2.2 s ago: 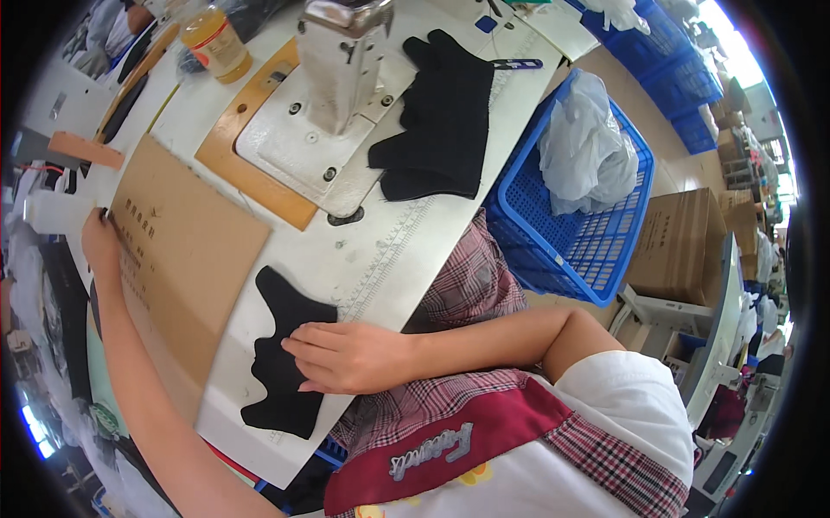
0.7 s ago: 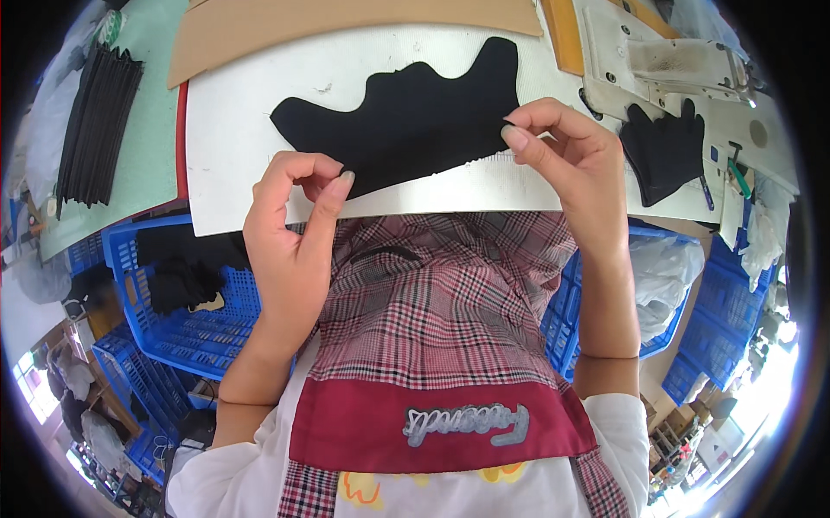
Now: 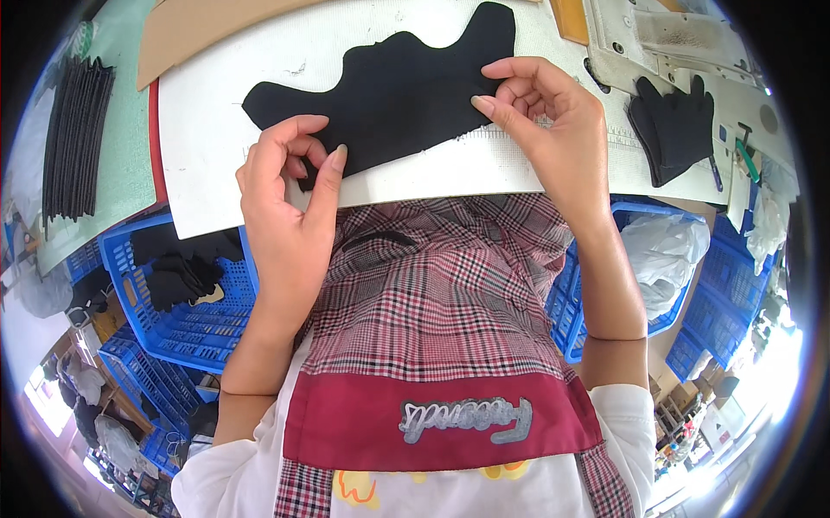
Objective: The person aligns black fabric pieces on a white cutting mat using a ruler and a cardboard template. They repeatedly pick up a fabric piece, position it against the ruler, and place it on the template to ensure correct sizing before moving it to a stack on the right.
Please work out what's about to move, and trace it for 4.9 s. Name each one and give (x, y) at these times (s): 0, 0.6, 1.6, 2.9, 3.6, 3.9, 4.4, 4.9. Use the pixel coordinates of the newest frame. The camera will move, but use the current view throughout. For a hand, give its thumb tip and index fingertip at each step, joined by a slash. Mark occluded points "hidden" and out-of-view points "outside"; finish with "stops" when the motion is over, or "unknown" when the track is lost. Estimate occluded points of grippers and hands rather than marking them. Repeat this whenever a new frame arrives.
large contoured black fabric panel: (393, 97) (393, 97) (393, 97) (411, 91) (425, 91) hidden hidden hidden
large contoured black fabric panel: (674, 127) (674, 127) (674, 127) (674, 127) (671, 133) (644, 114) (378, 95) (370, 80)
small curved black fabric strip: (405, 126) (405, 124) (410, 123) (438, 119) (438, 94) hidden hidden hidden
left hand: (336, 155)/(321, 129) (337, 154)/(323, 128) (333, 157)/(320, 129) (401, 225)/(348, 128) (263, 149)/(297, 84) unknown
right hand: (482, 105)/(488, 78) (482, 102)/(488, 78) (482, 107)/(491, 85) (362, 241)/(382, 129) (670, 159)/(679, 136) (606, 183)/(617, 111) (318, 222)/(337, 135) (423, 108)/(458, 36)

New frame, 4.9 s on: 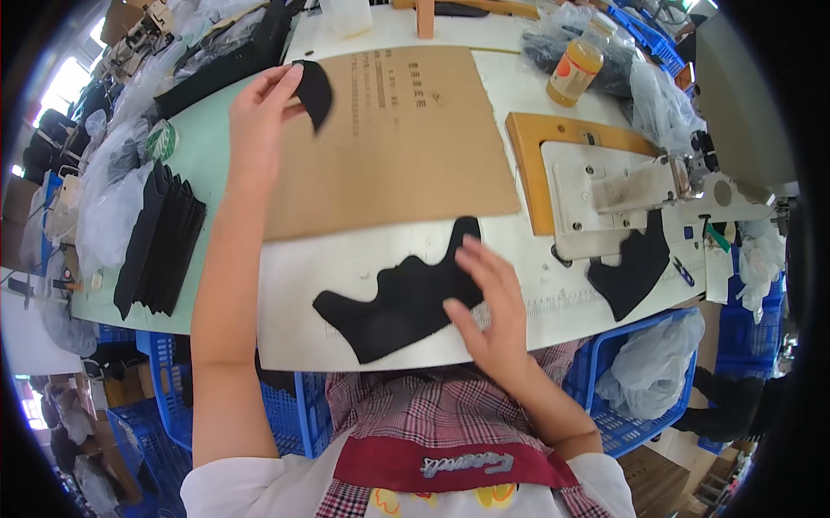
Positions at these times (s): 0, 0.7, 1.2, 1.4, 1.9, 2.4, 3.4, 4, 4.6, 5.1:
large contoured black fabric panel: (406, 303) (406, 303) (406, 303) (406, 303) (406, 303) (406, 303) (406, 303) (406, 303) (406, 290) (415, 289)
small curved black fabric strip: (313, 93) (462, 322) (428, 309) (423, 307) (413, 306) (413, 307) (412, 307) (412, 308) (410, 304) (427, 300)
left hand: (294, 74)/(303, 73) (402, 333)/(402, 316) (377, 339)/(373, 330) (364, 326)/(360, 314) (360, 321)/(352, 317) (365, 323)/(355, 298) (359, 323)/(348, 296) (358, 324)/(348, 293) (410, 373)/(380, 308) (426, 366)/(397, 303)
right hand: (441, 306)/(461, 256) (503, 332)/(505, 313) (481, 296)/(481, 281) (481, 291)/(483, 277) (466, 294)/(470, 281) (465, 292)/(470, 278) (464, 295)/(468, 284) (466, 298)/(467, 286) (454, 296)/(455, 290) (531, 305)/(557, 271)

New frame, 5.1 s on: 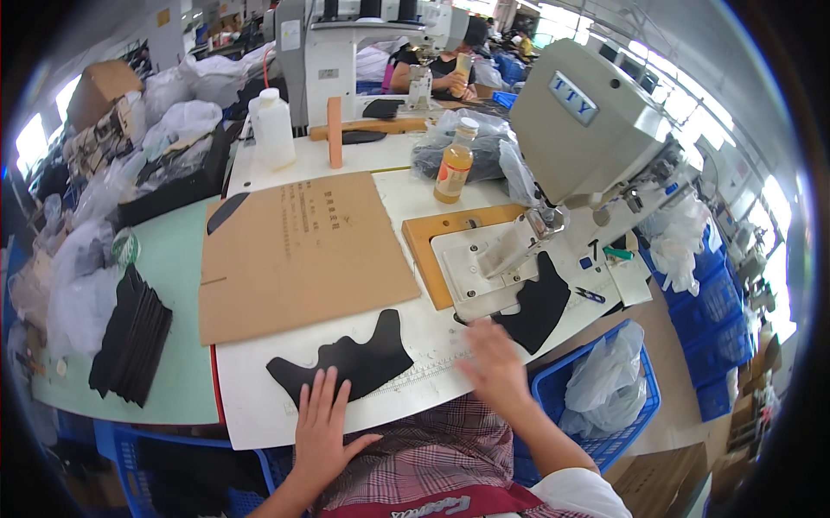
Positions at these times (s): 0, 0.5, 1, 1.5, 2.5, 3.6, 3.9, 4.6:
large contoured black fabric panel: (350, 365) (280, 329) (130, 329) hidden hidden hidden hidden hidden
layered contoured black fabric panels: (536, 308) (540, 307) (393, 358) (397, 356) (355, 362) stops
small curved black fabric strip: (227, 211) (227, 211) (227, 211) (231, 207) (324, 285) (428, 341) (402, 353) (372, 373)
left hand: (377, 435)/(341, 385) (226, 380)/(230, 354) (128, 332)/(119, 305) (235, 222)/(213, 207) (303, 260)/(300, 247) (390, 399)/(377, 369) (368, 391)/(362, 388) (330, 398)/(323, 396)
right hand: (454, 366)/(468, 333) (534, 346)/(528, 320) (366, 418)/(357, 383) (410, 400)/(411, 350) (377, 338)/(368, 303) (431, 338)/(437, 312) (419, 344)/(424, 321) (413, 351)/(414, 338)

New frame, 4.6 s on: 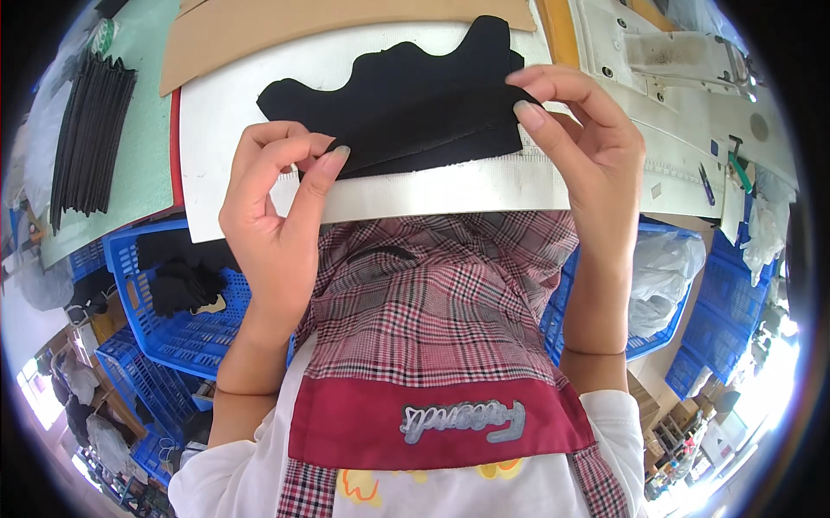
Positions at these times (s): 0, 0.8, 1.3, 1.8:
small curved black fabric strip: (431, 119) (418, 129) stops
left hand: (338, 155)/(326, 150) (345, 146)/(326, 119) stops
right hand: (518, 106)/(523, 86) (482, 107)/(488, 81) stops

